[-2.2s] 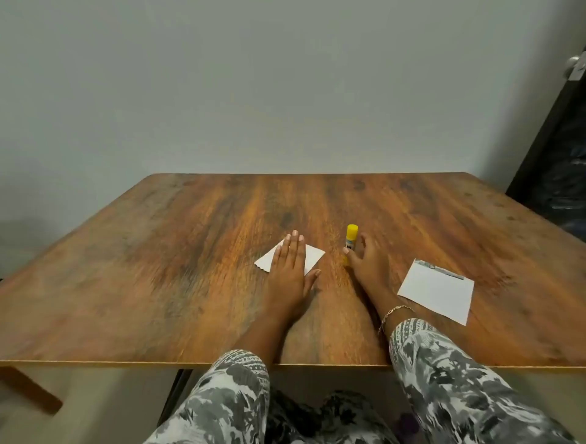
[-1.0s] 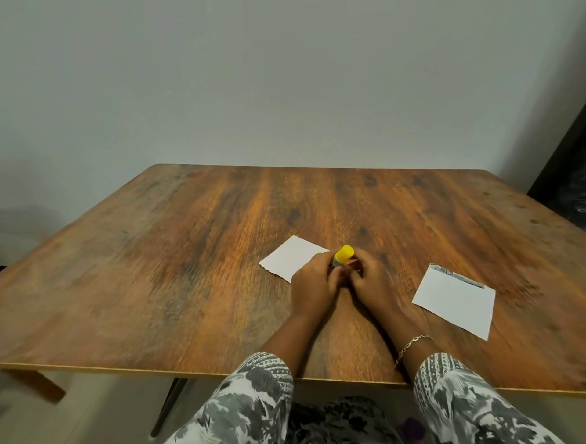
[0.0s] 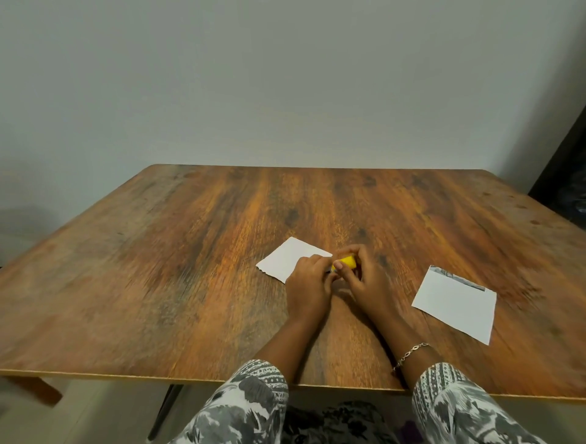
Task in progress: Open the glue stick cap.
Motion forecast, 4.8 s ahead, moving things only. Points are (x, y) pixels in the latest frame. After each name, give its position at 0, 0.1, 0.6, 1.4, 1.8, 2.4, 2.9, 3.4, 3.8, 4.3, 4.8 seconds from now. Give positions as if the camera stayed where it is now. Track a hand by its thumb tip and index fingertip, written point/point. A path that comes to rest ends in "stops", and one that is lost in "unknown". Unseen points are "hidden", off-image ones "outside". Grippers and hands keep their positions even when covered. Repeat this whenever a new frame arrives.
yellow glue stick cap: (347, 263) (349, 265) (345, 265) (346, 266) (346, 263) (345, 265) (343, 263) (351, 260) (359, 263) (378, 247) (382, 251)
left hand: (334, 266)/(333, 258) (335, 269)/(337, 259) (330, 266)/(331, 258) (330, 268)/(330, 258) (328, 268)/(327, 258) (328, 269)/(328, 265) (327, 265)/(327, 257) (343, 263)/(336, 258) (345, 269)/(343, 260) (328, 259)/(328, 253) (331, 259)/(326, 256)
right hand: (337, 260)/(339, 257) (340, 260)/(340, 262) (340, 264)/(336, 262) (339, 263)/(338, 265) (340, 261)/(339, 262) (342, 262)/(341, 261) (344, 263)/(342, 257) (351, 264)/(346, 256) (351, 264)/(351, 260) (370, 250)/(370, 241) (375, 257)/(376, 244)

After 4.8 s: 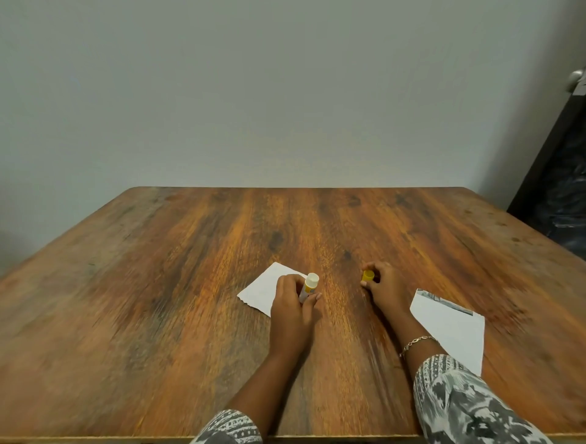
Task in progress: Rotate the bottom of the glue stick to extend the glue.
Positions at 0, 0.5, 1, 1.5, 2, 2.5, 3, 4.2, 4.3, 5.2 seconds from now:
glue stick: (307, 291) (309, 294) (313, 294) (315, 293) (314, 294) (319, 298) (314, 295) (314, 292) (314, 292) (310, 289)
left hand: (314, 287)/(309, 285) (320, 293)/(310, 287) (321, 295)/(316, 286) (320, 294)/(321, 283) (317, 294)/(319, 284) (319, 298)/(320, 286) (318, 294)/(314, 286) (315, 293)/(316, 279) (314, 292)/(316, 278) (310, 291)/(311, 279)
right hand: (361, 282)/(361, 268) (311, 310)/(305, 290) (318, 307)/(306, 290) (317, 303)/(306, 285) (316, 304)/(302, 284) (316, 307)/(305, 287) (308, 310)/(302, 286) (313, 308)/(305, 284) (310, 307)/(307, 293) (307, 309)/(302, 300)

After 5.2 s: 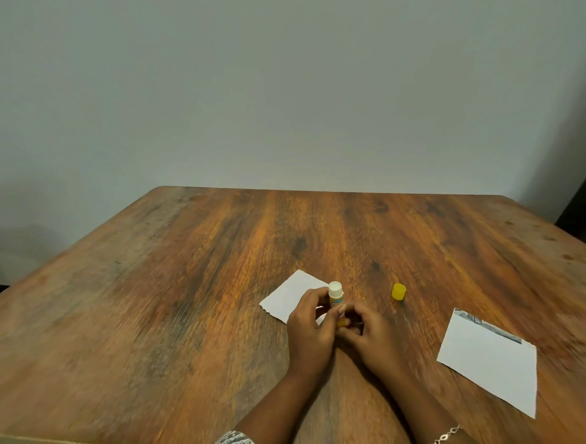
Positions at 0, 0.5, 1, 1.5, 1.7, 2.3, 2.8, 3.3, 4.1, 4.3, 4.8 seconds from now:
left hand: (338, 306)/(339, 292) (342, 305)/(339, 295) (343, 303)/(337, 295) (343, 303)/(332, 299) (342, 300)/(333, 298) (337, 299)/(326, 298) (334, 300)/(324, 298) (340, 300)/(330, 296) (334, 301)/(331, 297) (337, 302)/(335, 296) (338, 302)/(336, 295)

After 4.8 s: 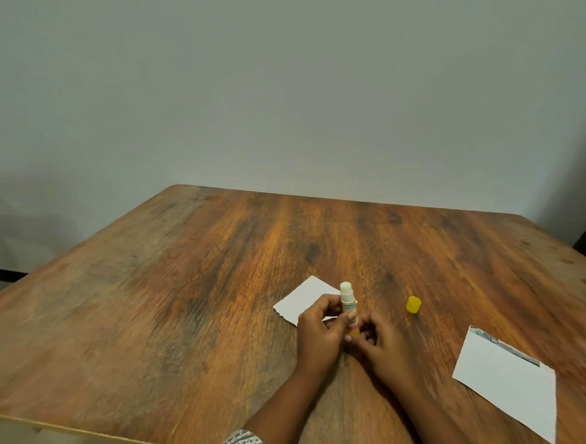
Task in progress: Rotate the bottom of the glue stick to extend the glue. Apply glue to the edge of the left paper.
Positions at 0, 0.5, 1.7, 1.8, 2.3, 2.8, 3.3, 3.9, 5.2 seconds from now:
glue stick: (350, 308) (360, 312) (377, 305) (380, 298) (355, 271) (355, 272) (353, 273) (351, 274) (360, 289)
small plain white paper with torn edge: (309, 300) (309, 300) (322, 309) stops
left hand: (354, 311)/(353, 304) (367, 315)/(365, 303) (326, 316)/(330, 293) (324, 316)/(330, 293) (327, 316)/(331, 294) (327, 316)/(331, 297) (327, 316)/(331, 294) stops
right hand: (342, 334)/(347, 328) (350, 324)/(343, 308) (364, 310)/(370, 290) (356, 309)/(365, 281) (345, 270)/(345, 267) (347, 271)/(349, 271) (343, 273)/(345, 273) (340, 275)/(341, 275) (348, 291)/(348, 289)

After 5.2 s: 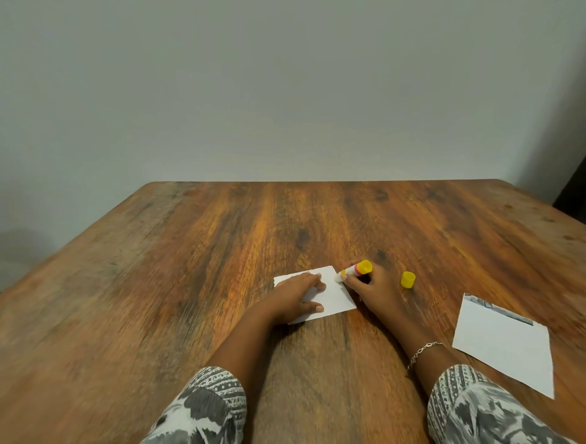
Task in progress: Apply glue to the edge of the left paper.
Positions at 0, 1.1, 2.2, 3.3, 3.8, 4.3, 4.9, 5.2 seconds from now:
glue stick: (354, 271) (369, 293) (371, 270) (354, 262) (355, 266) (354, 266) (354, 268) (356, 272)
small plain white paper with torn edge: (315, 295) (316, 295) (324, 299) stops
left hand: (322, 303)/(324, 276) (322, 303)/(324, 278) (318, 286)/(313, 278) (318, 291)/(313, 278) stops
right hand: (343, 273)/(342, 272) (355, 297)/(354, 293) (364, 270)/(365, 276) (347, 264)/(351, 269) (347, 269)/(352, 273) (347, 268)/(350, 271) (347, 271)/(350, 271) (347, 276)/(349, 277)

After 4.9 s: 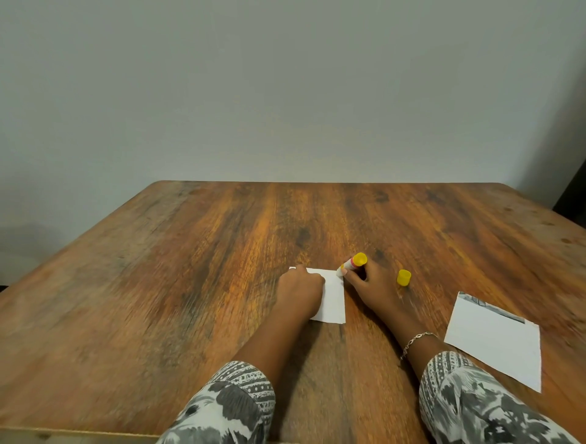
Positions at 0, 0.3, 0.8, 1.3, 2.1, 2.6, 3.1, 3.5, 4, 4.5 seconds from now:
glue stick: (352, 265) (353, 269) (355, 279) (357, 292) (370, 296) (373, 293) (374, 294) (370, 288) (363, 269) (361, 266)
left hand: (316, 288)/(319, 274) (316, 288)/(319, 275) (318, 287)/(320, 273) (317, 287)/(321, 274) (314, 289)/(319, 274) (311, 286)/(322, 277) (303, 290)/(309, 286) (315, 285)/(300, 280) (315, 285)/(325, 273) (314, 288)/(325, 275)
right hand: (344, 268)/(347, 268) (345, 273)/(347, 274) (344, 282)/(344, 278) (346, 295)/(346, 292) (362, 297)/(356, 294) (362, 293)/(358, 294) (364, 294)/(358, 294) (360, 289)/(359, 294) (356, 269)/(358, 278) (355, 268)/(357, 273)

